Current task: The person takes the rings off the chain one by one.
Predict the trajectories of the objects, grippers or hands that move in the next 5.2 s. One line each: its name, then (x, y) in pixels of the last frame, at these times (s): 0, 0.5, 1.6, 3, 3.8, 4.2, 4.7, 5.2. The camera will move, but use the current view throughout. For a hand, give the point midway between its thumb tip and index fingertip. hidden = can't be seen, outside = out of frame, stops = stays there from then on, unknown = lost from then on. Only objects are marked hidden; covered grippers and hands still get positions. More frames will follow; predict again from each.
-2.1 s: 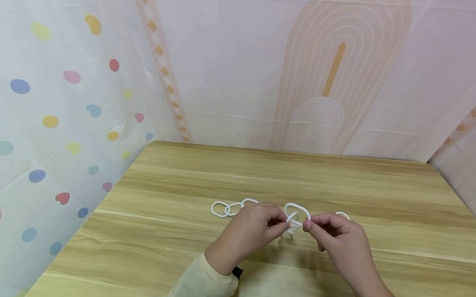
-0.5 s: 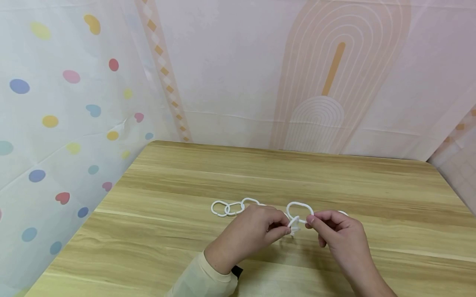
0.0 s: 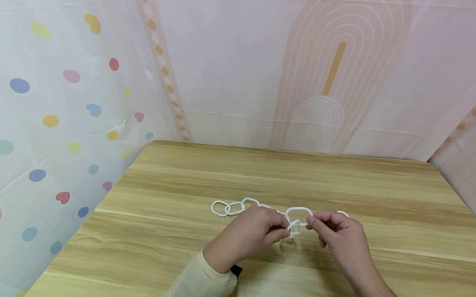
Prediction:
white plastic oval ring: (299, 216) (298, 220) (297, 218) (309, 213) (323, 219) (332, 218) (343, 219) (350, 220)
white plastic oval ring: (294, 228) (293, 230) (294, 232) (297, 239) stops
right hand: (296, 217) (294, 219) (292, 220) (304, 212) (315, 207) (322, 206) (331, 207) (338, 208)

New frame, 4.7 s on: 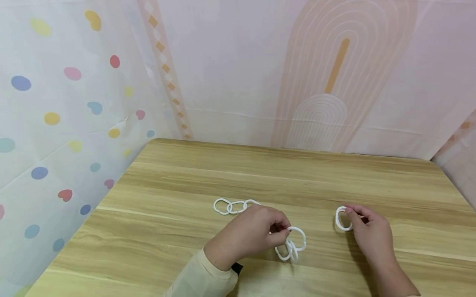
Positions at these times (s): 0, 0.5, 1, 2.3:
white plastic oval ring: (344, 219) (352, 219) (355, 219) hidden
right hand: (333, 206) (339, 207) (342, 208) unknown

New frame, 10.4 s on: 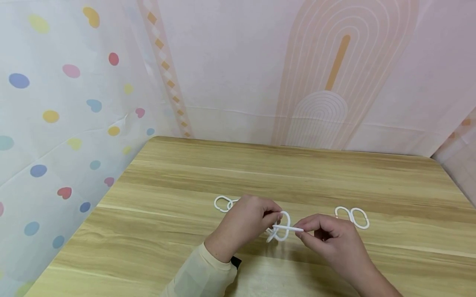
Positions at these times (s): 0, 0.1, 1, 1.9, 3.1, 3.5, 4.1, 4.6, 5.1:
white plastic oval ring: (289, 229) (289, 228) (301, 229) (336, 216) (354, 213) (359, 215) (366, 216) (370, 217) (373, 218)
right hand: (287, 233) (287, 233) (295, 220) (319, 203) (338, 201) (343, 202) (351, 204) (355, 207) (360, 207)

